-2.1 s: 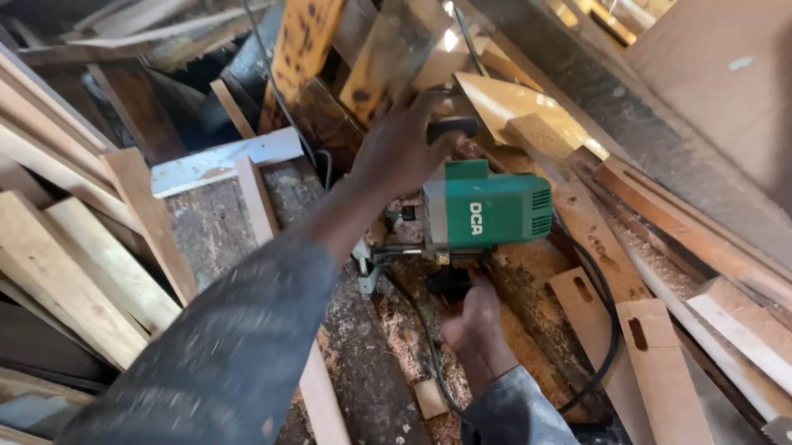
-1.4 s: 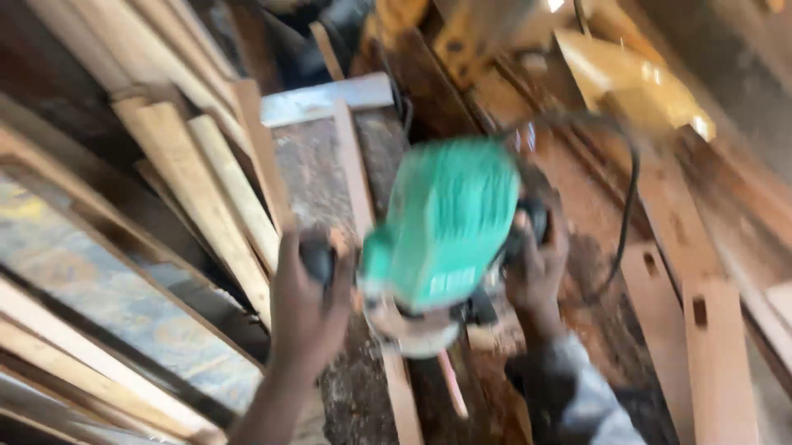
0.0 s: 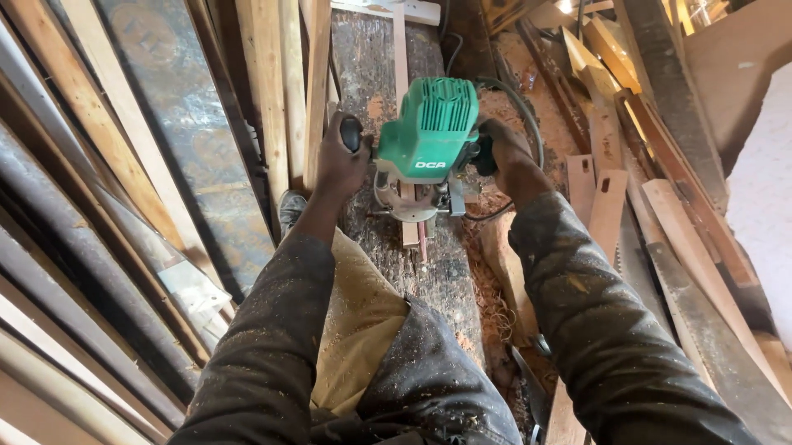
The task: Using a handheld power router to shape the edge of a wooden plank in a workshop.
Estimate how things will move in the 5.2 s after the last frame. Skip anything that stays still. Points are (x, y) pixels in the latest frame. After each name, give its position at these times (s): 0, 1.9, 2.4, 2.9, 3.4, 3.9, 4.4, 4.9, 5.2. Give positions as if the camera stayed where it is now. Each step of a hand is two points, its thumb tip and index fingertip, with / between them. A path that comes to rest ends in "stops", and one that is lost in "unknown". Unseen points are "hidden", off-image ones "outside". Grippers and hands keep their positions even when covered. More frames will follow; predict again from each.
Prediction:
green DCA power router: (423, 151) (460, 231) (448, 182) (408, 153) (412, 158) stops
right hand: (480, 124)/(480, 134) (503, 201)/(497, 194) (538, 182)/(534, 172) (464, 125)/(465, 125) (469, 135)/(469, 137) (467, 140)/(466, 144) (469, 143)/(466, 148) (471, 134)/(469, 138) (471, 135)/(472, 138)

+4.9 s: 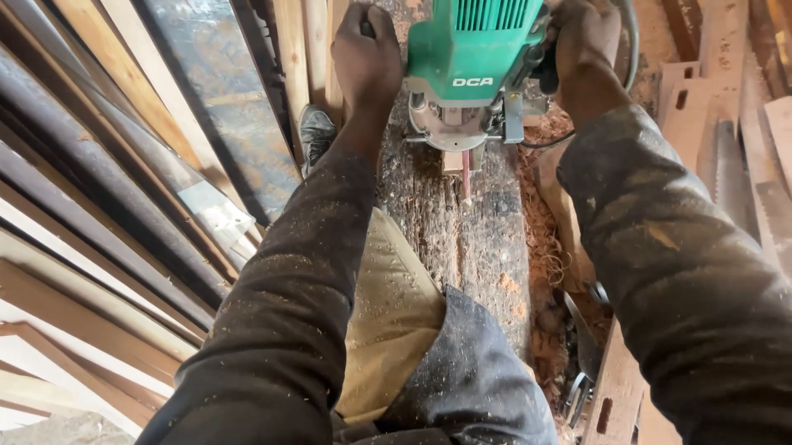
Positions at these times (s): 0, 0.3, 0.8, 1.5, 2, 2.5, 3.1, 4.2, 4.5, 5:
right hand: (560, 16)/(558, 22) (558, 19)/(560, 24) (566, 17)/(568, 12) (562, 16)/(566, 20) (558, 17)/(562, 20) (557, 19)/(553, 17) (551, 17)/(556, 15) (549, 27)/(551, 22) (565, 7)/(565, 5) outside

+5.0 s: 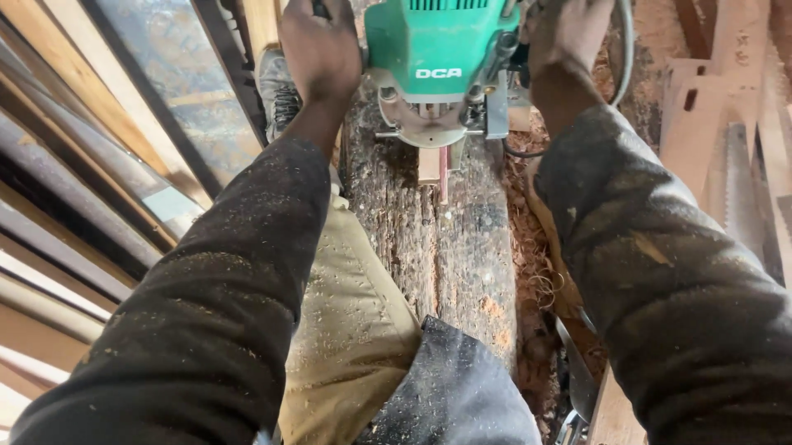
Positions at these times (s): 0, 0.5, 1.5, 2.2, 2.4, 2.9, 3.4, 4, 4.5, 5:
green DCA power router: (438, 52) (430, 61) (428, 45) (425, 59) (423, 57) (429, 45) (427, 47) (423, 46) (430, 39) (428, 39)
left hand: outside/(329, 5) (324, 7)/(334, 20) outside/(344, 7) (329, 11)/(344, 22) (327, 9)/(340, 20) outside/(337, 10) outside/(337, 14) outside/(335, 11) outside/(336, 6) outside/(334, 3)
right hand: outside (540, 7)/outside (550, 18)/(545, 16) (531, 15)/(526, 8) (542, 32)/(531, 23) outside outside (544, 8)/(537, 6) outside outside

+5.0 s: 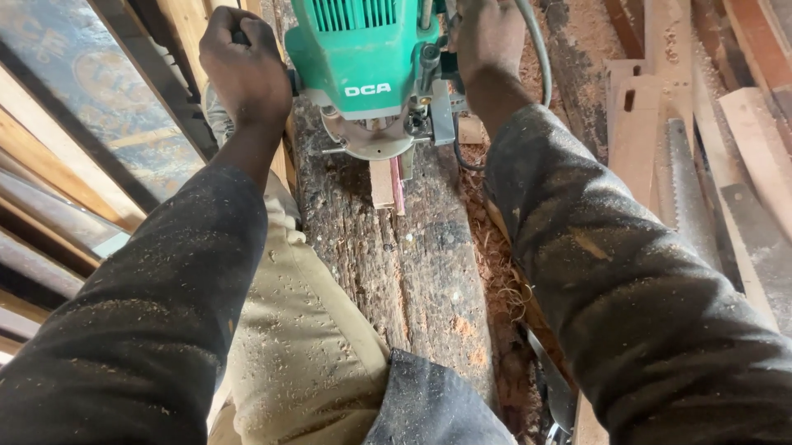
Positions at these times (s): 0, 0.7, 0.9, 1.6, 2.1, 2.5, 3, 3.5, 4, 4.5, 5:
green DCA power router: (365, 64) (366, 55) (366, 69) (376, 93) (374, 86) (376, 84) (375, 84) (375, 82) (367, 70) (374, 90) (372, 81)
left hand: (247, 22)/(258, 39) (244, 12)/(254, 33) (241, 25)/(252, 44) (252, 53)/(265, 66) (243, 41)/(255, 61) (257, 54)/(274, 68) (256, 47)/(273, 63) (247, 34)/(262, 39) (244, 30)/(245, 43) (258, 47)/(273, 64) (242, 35)/(259, 45)
right hand: (484, 7)/(467, 12) (486, 2)/(468, 8) (478, 8)/(467, 15) (485, 30)/(487, 24) (497, 7)/(489, 18) (471, 22)/(466, 31) (473, 26)/(476, 23) (494, 2)/outside (475, 32)/(489, 33) (472, 31)/(475, 35) (486, 20)/(475, 24)

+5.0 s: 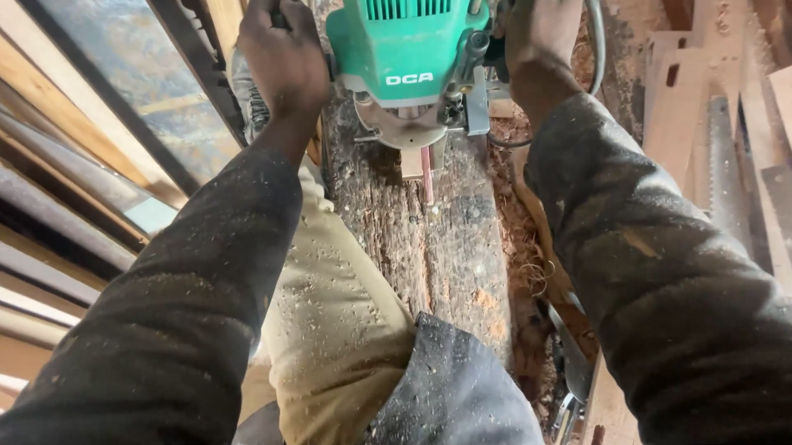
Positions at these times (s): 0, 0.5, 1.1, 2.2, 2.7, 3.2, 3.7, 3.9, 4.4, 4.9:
green DCA power router: (408, 57) (410, 58) (408, 56) (412, 46) (404, 39) (409, 30) (408, 30) (410, 29) (407, 39) (407, 36)
left hand: (283, 5)/(299, 16) (287, 6)/(304, 19) (301, 12)/(311, 30) outside/(305, 14) outside/(308, 12) outside outside/(310, 13) outside/(296, 2) outside/(313, 12) outside
right hand: outside outside/(525, 4) (513, 1)/outside outside outside outside outside outside outside outside

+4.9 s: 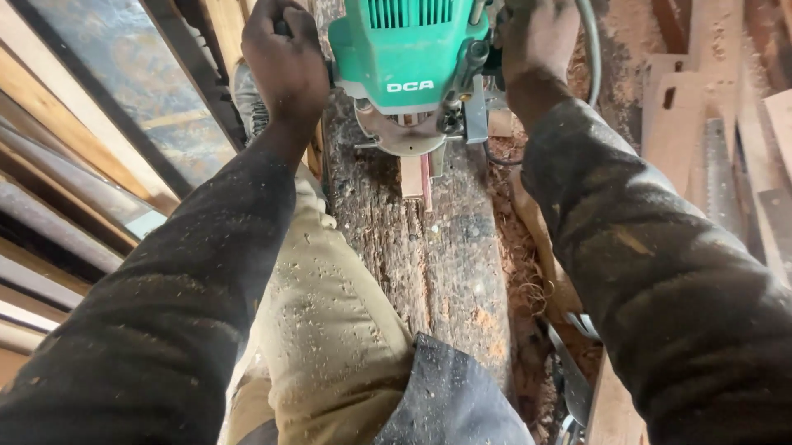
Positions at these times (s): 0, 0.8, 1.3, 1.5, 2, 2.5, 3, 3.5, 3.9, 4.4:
green DCA power router: (410, 62) (414, 60) (414, 54) (417, 54) (417, 53) (413, 56) (411, 32) (412, 47) (413, 33) (414, 46)
left hand: (292, 16)/(305, 27) (296, 12)/(311, 20) (293, 11)/(310, 23) (295, 5)/(309, 13) (301, 15)/(316, 28) (295, 5)/(308, 23) outside/(310, 10) (303, 15)/(319, 26) outside/(307, 11) (308, 11)/(321, 25)
right hand: (525, 24)/(514, 22) (532, 1)/outside outside outside (520, 1)/(520, 3) outside outside outside outside (515, 1)/outside

